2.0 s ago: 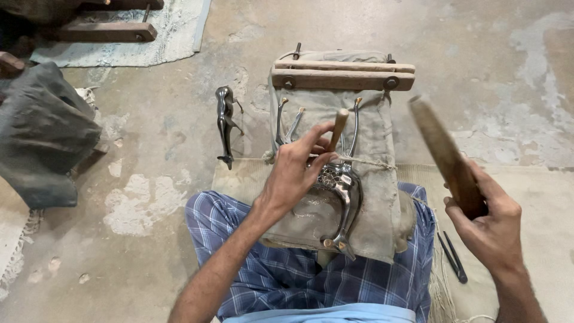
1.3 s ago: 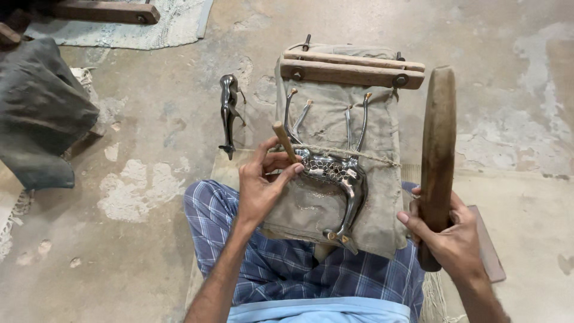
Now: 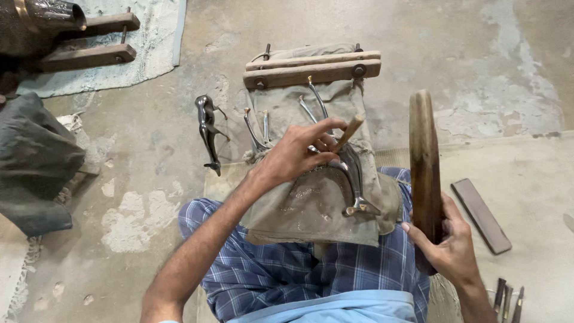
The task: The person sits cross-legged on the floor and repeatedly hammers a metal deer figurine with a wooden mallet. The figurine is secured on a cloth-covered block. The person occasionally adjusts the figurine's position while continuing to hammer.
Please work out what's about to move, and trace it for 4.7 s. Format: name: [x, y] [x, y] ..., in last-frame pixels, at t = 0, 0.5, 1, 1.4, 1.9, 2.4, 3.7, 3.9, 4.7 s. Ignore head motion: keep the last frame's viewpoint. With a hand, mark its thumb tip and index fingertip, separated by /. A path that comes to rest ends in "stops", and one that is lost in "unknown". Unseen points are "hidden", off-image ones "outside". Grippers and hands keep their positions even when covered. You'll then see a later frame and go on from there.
long wooden mallet: [425, 181] [422, 192] [407, 192] [399, 195] [411, 199] [429, 215] [394, 234] [406, 230] [413, 238]
small wooden-handled chisel: [345, 137] [355, 149] [356, 154] [354, 152] [352, 156] [350, 162] [353, 156] [354, 157] [356, 164]
left hand: [337, 158]/[348, 123] [337, 158]/[360, 137] [337, 157]/[358, 144] [335, 157]/[357, 141] [327, 165]/[357, 144] [326, 162]/[355, 150] [328, 160]/[355, 144] [333, 157]/[357, 146] [328, 159]/[359, 153]
right hand: [406, 225]/[422, 197] [387, 231]/[404, 207] [384, 231]/[410, 215] [384, 237]/[405, 217] [387, 239]/[413, 219] [384, 249]/[413, 232] [369, 264]/[387, 245] [373, 264]/[396, 240] [370, 258]/[391, 237]

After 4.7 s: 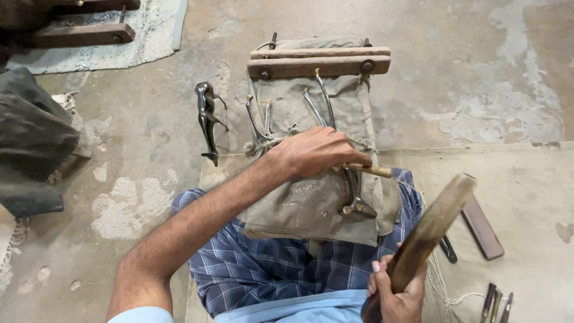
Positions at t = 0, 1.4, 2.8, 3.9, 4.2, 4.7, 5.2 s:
long wooden mallet: [420, 247] [420, 201] [441, 201] [403, 247] [403, 244] [413, 251] [392, 240]
small wooden-handled chisel: [368, 170] [357, 152] [350, 143] [361, 175] [364, 166] [364, 172] [361, 173]
left hand: [339, 162]/[372, 159] [333, 162]/[360, 139] [335, 159]/[354, 131] [339, 168]/[367, 166] [344, 162]/[366, 158] stops
right hand: [375, 264]/[397, 244] [397, 239]/[421, 218] [418, 241]/[457, 193] [374, 273]/[396, 252] [377, 276]/[397, 252] [378, 271]/[402, 254] [375, 271]/[397, 251]

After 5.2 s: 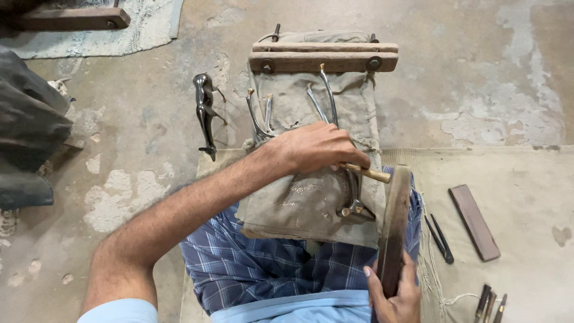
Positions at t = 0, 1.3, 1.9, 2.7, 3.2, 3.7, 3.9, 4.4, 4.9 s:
long wooden mallet: [392, 240] [436, 149] [438, 139] [430, 116] [404, 103] [412, 105] [414, 101] [399, 108] [408, 144]
small wooden-handled chisel: [366, 172] [339, 133] [320, 133] [320, 126] [308, 133] [314, 130] [314, 129] [310, 134] [274, 139]
left hand: [345, 163]/[371, 161] [327, 153]/[332, 125] [323, 148]/[319, 122] [323, 143]/[317, 116] [317, 144]/[305, 121] [318, 142]/[309, 118] [320, 145]/[310, 116] [316, 145]/[306, 121] [286, 149]/[271, 131]
right hand: [374, 270]/[397, 251] [450, 174]/[442, 131] [449, 161]/[429, 118] [455, 140]/[429, 99] [431, 125]/[395, 82] [440, 122]/[401, 84] [452, 121]/[410, 82] [434, 130]/[395, 86] [424, 174]/[424, 129]

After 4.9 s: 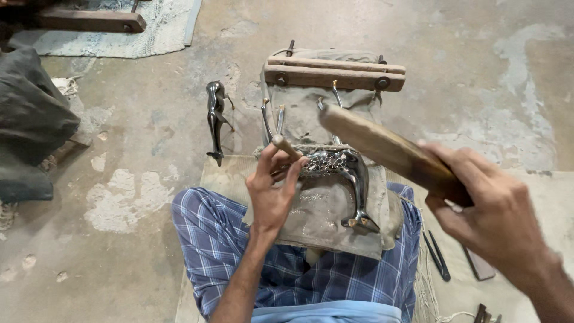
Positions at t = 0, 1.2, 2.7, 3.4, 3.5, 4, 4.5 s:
long wooden mallet: [417, 165] [338, 275] [336, 289] stops
small wooden-handled chisel: [290, 151] [258, 158] [382, 165] [376, 170] [376, 170] stops
engraved metal deer figurine: [325, 162] [325, 162] [306, 166] stops
left hand: [299, 162]/[287, 143] [270, 177]/[260, 150] [325, 246]/[312, 232] stops
right hand: [428, 194]/[432, 153] [350, 294]/[344, 260] [354, 177]/[350, 165] [348, 174]/[347, 164] [348, 173]/[347, 163] [346, 172]/[345, 163] [345, 175]/[343, 167]

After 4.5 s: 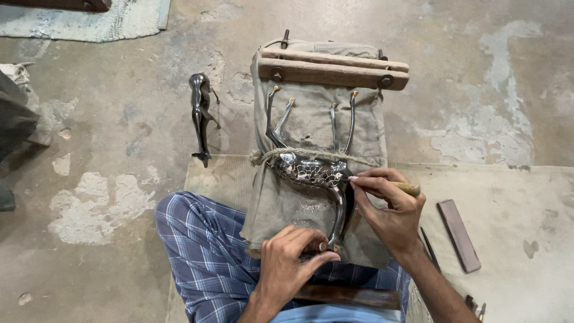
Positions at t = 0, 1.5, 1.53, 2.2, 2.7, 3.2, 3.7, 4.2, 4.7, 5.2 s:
small wooden-handled chisel: [387, 184] [387, 187] [387, 187] [385, 184] [385, 182] [388, 185] [388, 189] [391, 197] [392, 205] [392, 209]
right hand: [355, 184]/[354, 175] [357, 192]/[355, 183] [357, 192]/[355, 184] [355, 198]/[353, 191] [358, 198]/[355, 191] [358, 199]/[357, 195] [360, 202]/[358, 196] [363, 205]/[363, 199] [363, 210]/[364, 205] [361, 218]/[363, 214]

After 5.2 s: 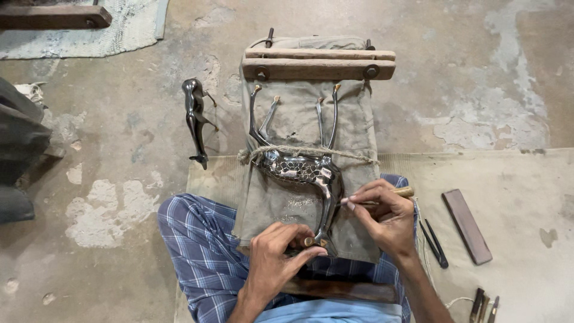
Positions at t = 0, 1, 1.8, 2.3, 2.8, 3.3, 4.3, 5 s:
long wooden mallet: [335, 291] [325, 289] [434, 232] [432, 225] [435, 220] [452, 239] [408, 247] [447, 242]
small wooden-handled chisel: [381, 197] [332, 134] [378, 167] [383, 171] [383, 179] [384, 182] [380, 202] [384, 190]
engraved metal deer figurine: [297, 168] [310, 179] stops
left hand: [323, 252]/[308, 235] [340, 158]/[342, 117] [358, 179]/[381, 156] [359, 183]/[385, 164] [357, 186]/[385, 168] [358, 187]/[387, 171] [357, 192]/[383, 189] [360, 186]/[389, 178]
right hand: [351, 207]/[352, 203] [338, 293]/[332, 278] [412, 261]/[426, 243] [407, 248]/[424, 229] [412, 254]/[430, 231] [408, 261]/[430, 248] [397, 268]/[420, 256] [407, 260]/[434, 242]

